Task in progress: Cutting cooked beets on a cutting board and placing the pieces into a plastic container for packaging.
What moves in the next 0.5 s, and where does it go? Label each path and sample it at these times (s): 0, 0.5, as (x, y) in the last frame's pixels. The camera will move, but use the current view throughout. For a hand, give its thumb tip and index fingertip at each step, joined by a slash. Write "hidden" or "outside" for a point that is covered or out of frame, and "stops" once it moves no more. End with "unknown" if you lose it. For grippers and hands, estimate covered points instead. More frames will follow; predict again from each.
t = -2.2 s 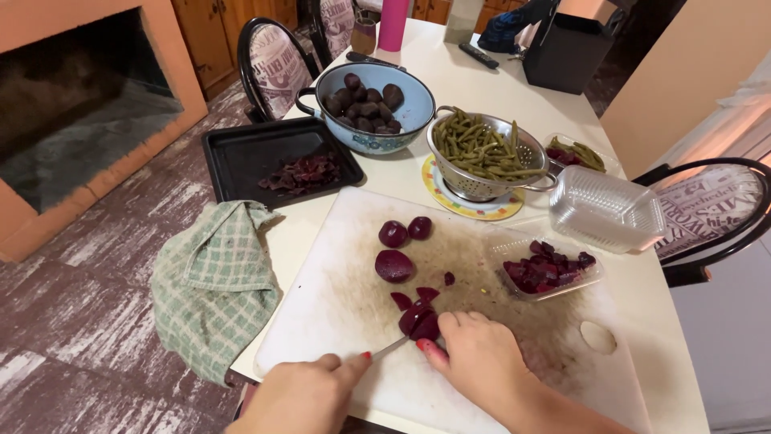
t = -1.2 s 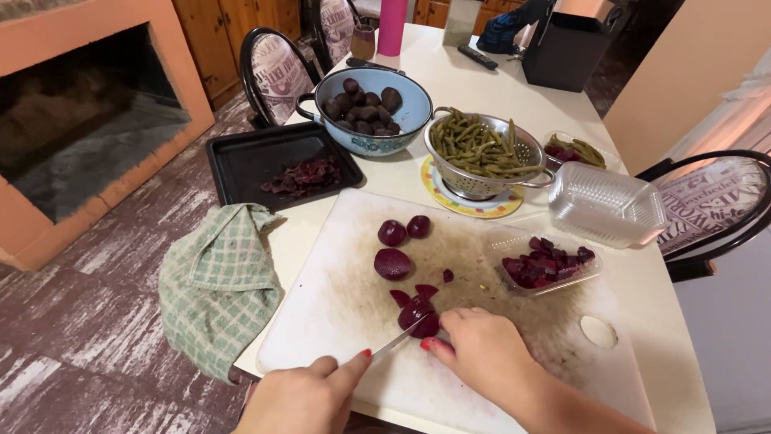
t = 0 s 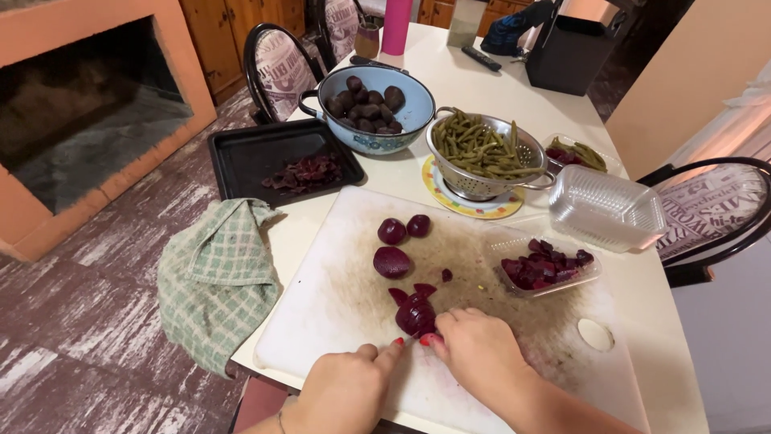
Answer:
left hand: (373, 385)/(397, 339) (350, 398)/(378, 348)

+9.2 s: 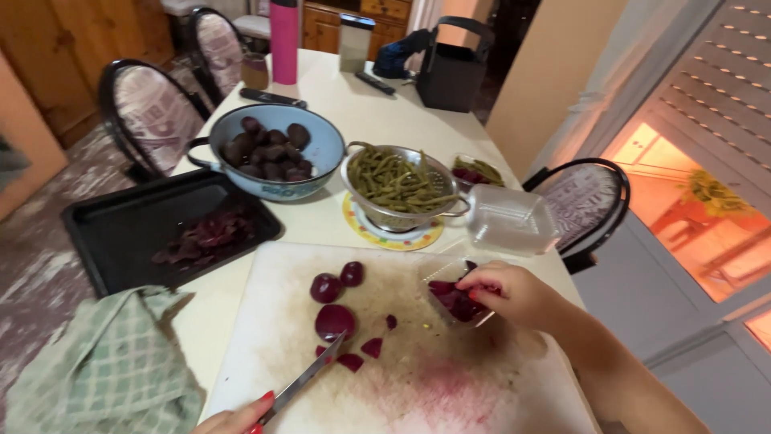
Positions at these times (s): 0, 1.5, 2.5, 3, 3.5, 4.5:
kitchen knife: (299, 383) (289, 381) (443, 330) (467, 285) (451, 283) (266, 293)
clear plastic container of beet pieces: (459, 298) (459, 298) (473, 288) (474, 289) (467, 287) (467, 287)
left hand: (259, 426)/(271, 398) outside/(261, 394) (411, 351)/(428, 320) (430, 300)/(446, 281) (415, 301)/(434, 279) (225, 338)/(240, 305)
right hand: (472, 294)/(458, 290) (373, 359)/(364, 352) (523, 265)/(504, 254) (521, 268)/(499, 253) (478, 285)/(463, 279) (352, 360)/(336, 326)

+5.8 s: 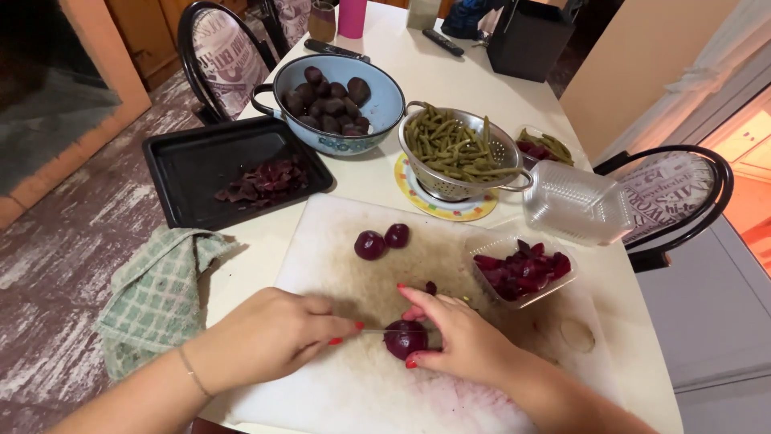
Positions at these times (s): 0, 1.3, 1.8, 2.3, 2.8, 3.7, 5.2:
kitchen knife: (376, 332) (295, 324) (295, 324) (319, 327) (327, 336) (347, 340) (342, 388)
large peeled beet half: (406, 339) (394, 344) (402, 341) (402, 341) (402, 341) (394, 353) (391, 355)
left hand: (337, 341)/(362, 333) (228, 344)/(263, 331) (239, 348)/(269, 331) (260, 352)/(289, 333) (268, 360)/(298, 341) (308, 399)/(324, 359) outside/(313, 401)
right hand: (411, 363)/(399, 289) (376, 332)/(373, 331) (397, 306)/(393, 301) (456, 273)/(433, 265) (439, 288)/(434, 282) (394, 388)/(397, 336) (394, 379)/(411, 365)

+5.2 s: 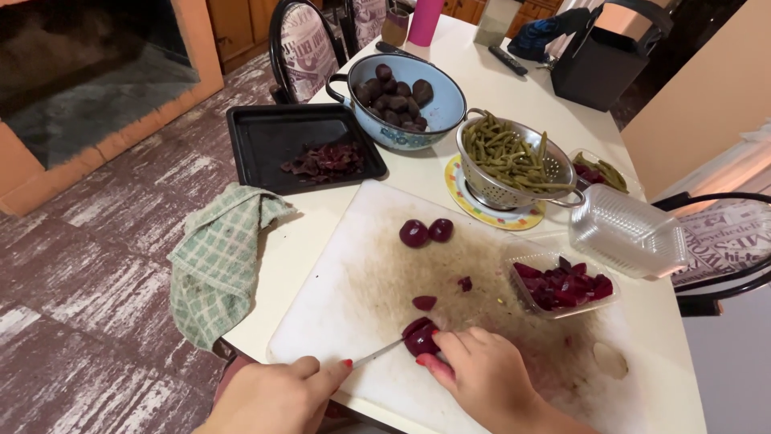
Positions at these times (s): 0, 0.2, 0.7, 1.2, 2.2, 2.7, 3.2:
kitchen knife: (375, 354) (401, 343) (382, 365) (413, 359) (324, 320) (351, 301) (351, 306)
large peeled beet half: (422, 338) (423, 340) (423, 338) (423, 336) (419, 356) (451, 333) (549, 280)
left hand: (336, 406)/(346, 360) (354, 397)/(379, 352) (341, 417)/(352, 369) (379, 399)/(401, 361) (285, 333)/(296, 317) (288, 326)/(321, 299) (322, 299)/(325, 309)
right hand: (424, 357)/(442, 347) (423, 358)/(446, 355) (425, 359)/(456, 359) (428, 360)/(459, 364) (411, 347)/(426, 338) (444, 318)/(453, 313) (542, 271)/(538, 270)

